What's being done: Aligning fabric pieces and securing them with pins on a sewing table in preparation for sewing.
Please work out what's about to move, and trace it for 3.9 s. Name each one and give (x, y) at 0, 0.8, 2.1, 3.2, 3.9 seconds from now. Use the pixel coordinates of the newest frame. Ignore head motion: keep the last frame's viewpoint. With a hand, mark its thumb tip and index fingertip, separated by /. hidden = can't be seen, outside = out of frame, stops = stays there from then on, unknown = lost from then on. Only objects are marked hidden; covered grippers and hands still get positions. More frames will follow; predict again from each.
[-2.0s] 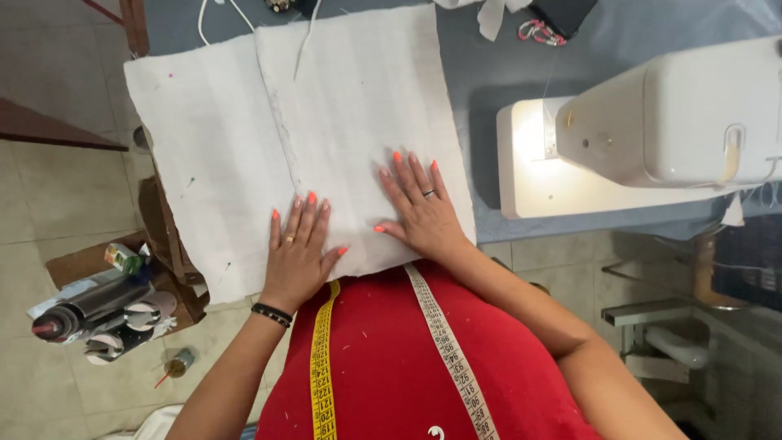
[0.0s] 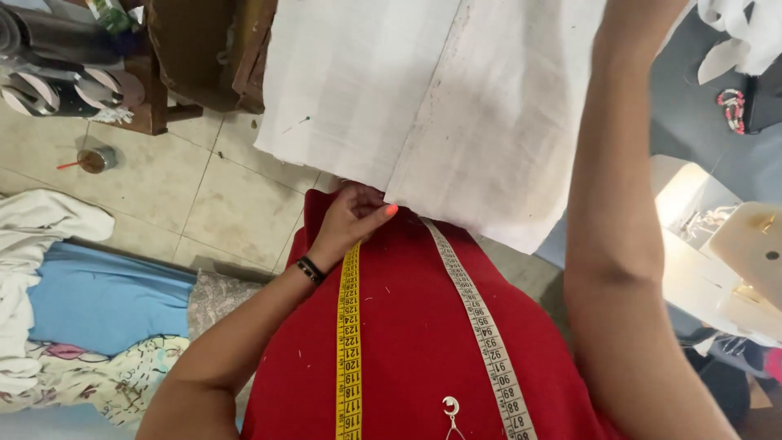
white and beige striped fabric panel: (434, 86) (440, 96) (455, 66) (463, 55) (475, 29)
left hand: (391, 211)/(378, 194) (397, 198)/(394, 184) (408, 202)/(409, 178) outside outside
right hand: outside (437, 174)/(443, 177) (441, 173)/(449, 150) outside outside

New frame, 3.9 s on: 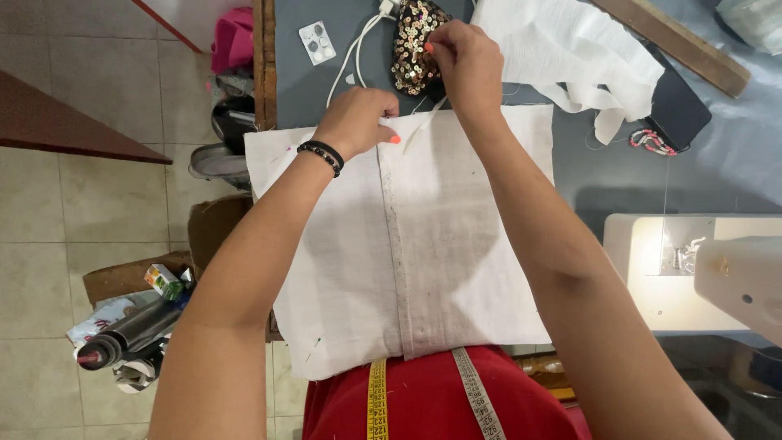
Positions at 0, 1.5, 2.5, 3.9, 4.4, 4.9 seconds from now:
white and beige striped fabric panel: (397, 232) (394, 229) (397, 235) (425, 227) stops
thin white fabric strip: (418, 130) (418, 130) (418, 130) (505, 96) (475, 50) (468, 46)
left hand: (387, 135)/(387, 124) (402, 136)/(402, 115) (386, 130)/(397, 115) (501, 100)/(514, 90) (522, 102)/(516, 94) (519, 132)/(513, 120)
right hand: (436, 46)/(432, 46) (417, 134)/(415, 133) (447, 89)/(447, 82) (535, 168)/(529, 173) stops

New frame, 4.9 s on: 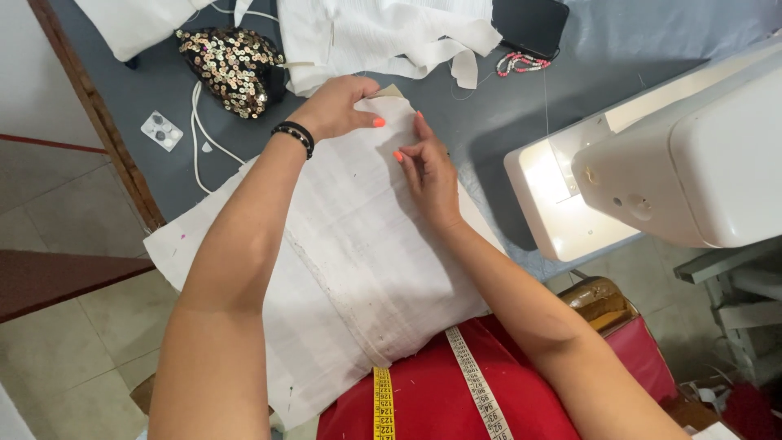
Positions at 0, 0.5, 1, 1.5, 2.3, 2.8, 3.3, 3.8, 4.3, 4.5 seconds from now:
left hand: (382, 120)/(366, 114) (383, 110)/(368, 117) (382, 117)/(371, 111) (381, 113)/(370, 104) (372, 109)/(379, 114) (376, 113)/(378, 116) (363, 124)/(363, 93) (390, 178)/(369, 126) (390, 175)/(372, 144) (386, 175)/(365, 133)
right hand: (400, 155)/(404, 157) (403, 155)/(405, 155) (392, 113)/(399, 127) (385, 120)/(386, 123) (390, 125)/(389, 132) (384, 118)/(387, 128) (382, 121)/(392, 112) (264, 75)/(244, 80) (222, 43)/(205, 28) (223, 43)/(221, 45)

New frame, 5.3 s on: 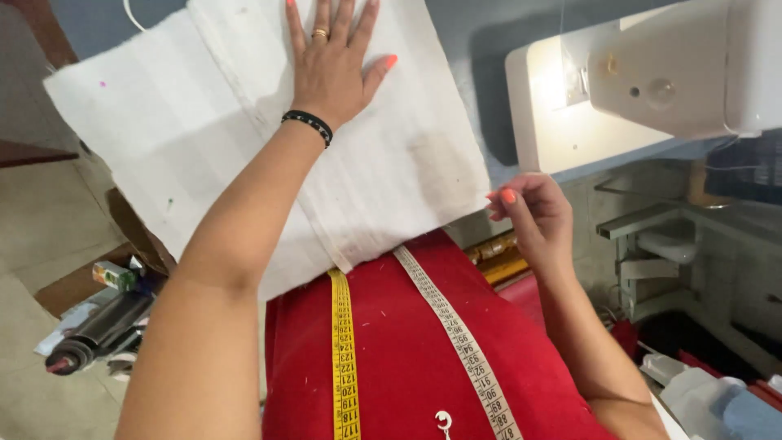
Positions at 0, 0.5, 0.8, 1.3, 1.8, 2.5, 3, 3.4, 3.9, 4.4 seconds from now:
white and beige striped fabric panel: (281, 134) (287, 146) (296, 154) (304, 163) (278, 144) (267, 178) (278, 192) (279, 191) (281, 186) (284, 181)
sewing pin: hidden (530, 201) (520, 192) (504, 182) (488, 196) (417, 218) (428, 222) (424, 228) (437, 220) (435, 226)
left hand: (394, 54)/outside (477, 218)/(488, 170) (473, 202)/(482, 178) (447, 225)/(462, 207) (307, 259)/(325, 236) (390, 253)/(388, 275) (414, 231)/(386, 214) (421, 233)/(394, 214) (424, 226)/(404, 212) (435, 227)/(411, 210)
right hand: (506, 193)/(508, 193) (542, 209)/(537, 207) (531, 195)/(524, 192) (519, 181)/(514, 181) (503, 196)/(500, 191) (423, 212)/(417, 211) (434, 219)/(442, 216) (428, 224)/(436, 222) (441, 220)/(438, 214) (438, 226)/(439, 220)

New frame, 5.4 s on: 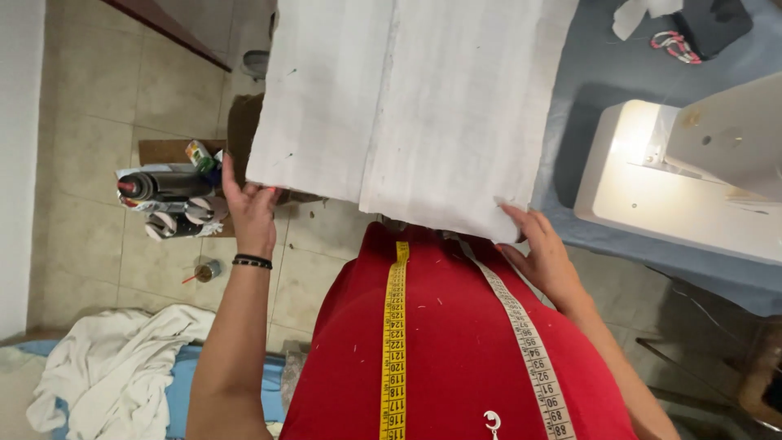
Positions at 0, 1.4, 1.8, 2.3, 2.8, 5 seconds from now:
white and beige striped fabric panel: (403, 98) (421, 74) (418, 62) (316, 33) outside (403, 96)
left hand: (273, 189)/(227, 161) (282, 104)/(279, 105) (275, 97)/(275, 100) unknown
right hand: (503, 249)/(504, 206) (529, 192)/(532, 206) (533, 181)/(536, 194) (473, 214)/(498, 201) (388, 200)/(394, 190) outside

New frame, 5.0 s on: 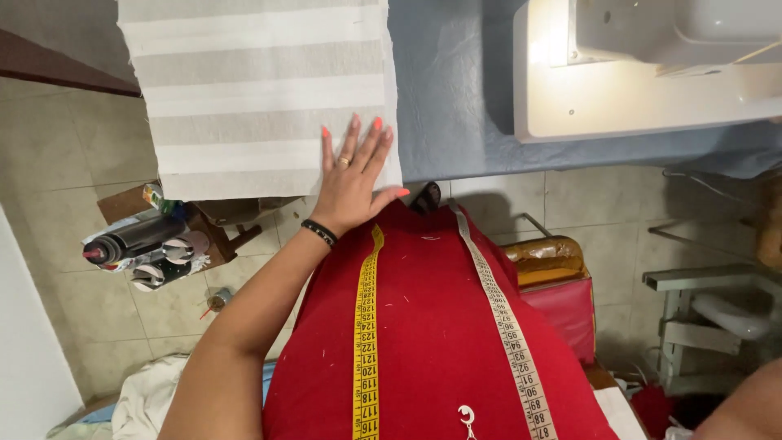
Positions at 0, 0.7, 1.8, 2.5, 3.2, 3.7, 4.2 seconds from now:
white and beige striped fabric panel: (263, 86) (236, 129) (236, 129) (230, 131) (233, 125) (231, 119) (228, 104)
metal scissors: hidden (412, 245) (394, 225) (396, 219) (391, 201) (387, 198) (404, 230)
left hand: (403, 187)/(392, 133) (362, 194)/(369, 203) (374, 191)/(369, 212) (366, 189)/(366, 214) stops
right hand: outside/(751, 239) (400, 273)/(407, 274) (379, 248)/(389, 252) (378, 247)/(391, 255) (375, 225)/(387, 240) (370, 219)/(386, 240) (398, 260)/(404, 272)

